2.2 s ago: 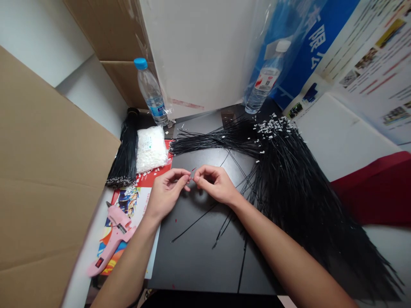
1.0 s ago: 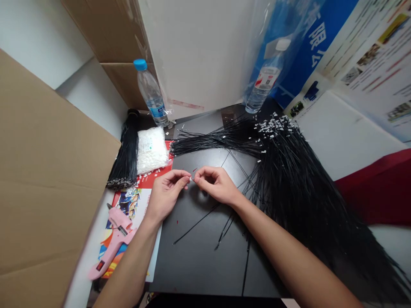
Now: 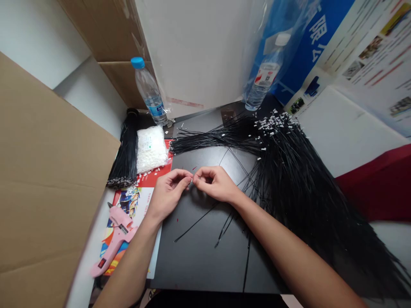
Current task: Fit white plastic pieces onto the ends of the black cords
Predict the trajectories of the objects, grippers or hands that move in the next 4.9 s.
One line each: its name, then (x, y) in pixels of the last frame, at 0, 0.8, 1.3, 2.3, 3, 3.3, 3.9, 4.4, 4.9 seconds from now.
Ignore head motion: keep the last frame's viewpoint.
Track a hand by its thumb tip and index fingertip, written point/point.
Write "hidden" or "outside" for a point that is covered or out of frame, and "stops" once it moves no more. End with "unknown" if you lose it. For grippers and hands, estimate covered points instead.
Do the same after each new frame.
black cord: (195, 172) (194, 171) (193, 171) (193, 172) (192, 172) (281, 111) (302, 133) hidden hidden
small white plastic piece: (192, 179) (191, 176) (191, 174) (192, 173) (191, 172) (304, 95) hidden hidden hidden
left hand: (193, 177)/(192, 178) (193, 173)/(189, 173) (192, 172)/(189, 171) (193, 171)/(189, 169) (190, 171)/(189, 169) (167, 170)/(171, 167) (161, 174)/(162, 167) (161, 172)/(163, 166) (159, 170)/(163, 167)
right hand: (195, 184)/(194, 186) (189, 179)/(191, 183) (192, 179)/(193, 181) (193, 176)/(194, 178) (190, 175)/(193, 177) (273, 105)/(263, 114) (294, 96)/(296, 106) (229, 150)/(235, 150) (261, 122)/(274, 121)

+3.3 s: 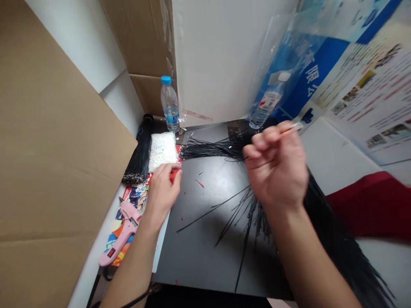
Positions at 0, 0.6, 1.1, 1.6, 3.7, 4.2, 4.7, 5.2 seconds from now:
black cord: (283, 134) (297, 153) hidden hidden hidden hidden hidden hidden
small white plastic piece: hidden hidden hidden hidden (192, 175) (196, 176) (199, 175) (201, 176)
left hand: (179, 171)/(182, 169) (171, 174)/(171, 169) (171, 173)/(172, 168) (169, 171)/(172, 169) (194, 176)/(190, 172) (199, 177)/(196, 173) (201, 175)/(194, 172) (204, 179)/(200, 176)
right hand: (277, 129)/(270, 134) (292, 122)/(293, 130) (233, 160)/(238, 161) (263, 140)/(274, 140) (241, 102)/(221, 101) (206, 180)/(201, 179) (198, 178)/(200, 176) (202, 172)/(201, 174)

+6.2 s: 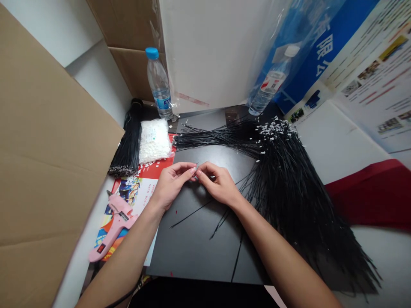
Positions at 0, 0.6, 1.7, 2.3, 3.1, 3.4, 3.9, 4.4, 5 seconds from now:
small white plastic piece: (196, 169) (196, 171) (197, 175) (198, 174) (196, 172) (196, 172) (197, 173) (197, 176) (196, 178)
left hand: (198, 170)/(196, 167) (198, 171)/(196, 169) (200, 175)/(199, 173) (199, 173)/(199, 173) (200, 170)/(196, 169) (200, 170)/(197, 170) (200, 172)/(198, 171) (200, 175)/(199, 174) (200, 176)/(200, 175)
right hand: (196, 173)/(196, 179) (197, 174)/(197, 180) (196, 176)/(197, 185) (199, 174)/(199, 181) (198, 175)/(196, 181) (198, 176)/(195, 183) (197, 175)/(195, 184) (194, 180)/(200, 187) (196, 178)/(199, 189)

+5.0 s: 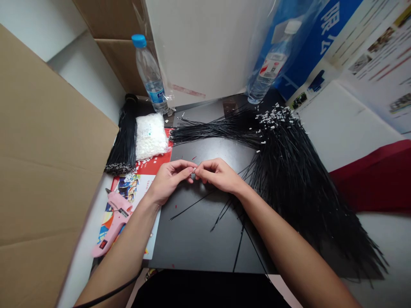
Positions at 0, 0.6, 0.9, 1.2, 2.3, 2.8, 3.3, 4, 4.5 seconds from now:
black cord: (196, 166) (196, 164) (195, 163) (196, 164) (195, 163) (195, 163) (195, 162) (199, 162) (299, 147)
small white plastic piece: (193, 171) (194, 168) (194, 167) (194, 167) (193, 165) (194, 165) (193, 164) (196, 163) (287, 122)
left hand: (197, 169)/(197, 168) (196, 168)/(196, 166) (195, 167)/(195, 166) (196, 166)/(195, 165) (197, 164)/(194, 163) (196, 164)/(194, 162) (197, 163)/(194, 161) (198, 165)/(197, 161) (158, 163)/(157, 157)
right hand: (193, 172)/(197, 182) (195, 169)/(194, 179) (194, 170)/(193, 178) (195, 171)/(198, 175) (196, 168)/(196, 169) (198, 167)/(197, 171) (196, 165)/(195, 168) (197, 165)/(195, 166) (291, 124)/(290, 128)

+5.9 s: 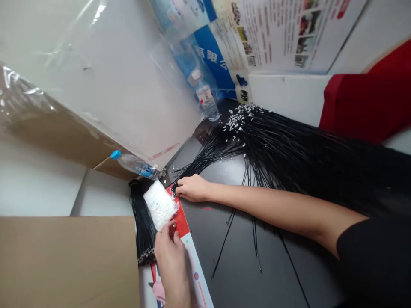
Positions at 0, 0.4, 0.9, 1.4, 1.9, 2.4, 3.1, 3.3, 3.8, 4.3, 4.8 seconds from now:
black cord: hidden hidden (193, 170) (197, 186) (204, 210) (203, 208) (206, 211) (206, 209) stops
left hand: (172, 233)/(174, 223) (175, 230)/(175, 228) (173, 232)/(178, 235) (177, 221)/(178, 223) (199, 219)/(198, 214) (203, 216)/(202, 211) (205, 213)/(205, 213) (203, 213)/(202, 210) (202, 213)/(200, 211) stops
right hand: (179, 194)/(179, 195) (179, 194)/(178, 195) (177, 193)/(176, 195) (76, 6)/(103, 69) (208, 209)/(206, 212) (208, 210)/(206, 212) (207, 210)/(207, 208) (208, 208)/(206, 208) (209, 211)/(207, 212) (208, 209)/(207, 211) (207, 210)/(205, 209)

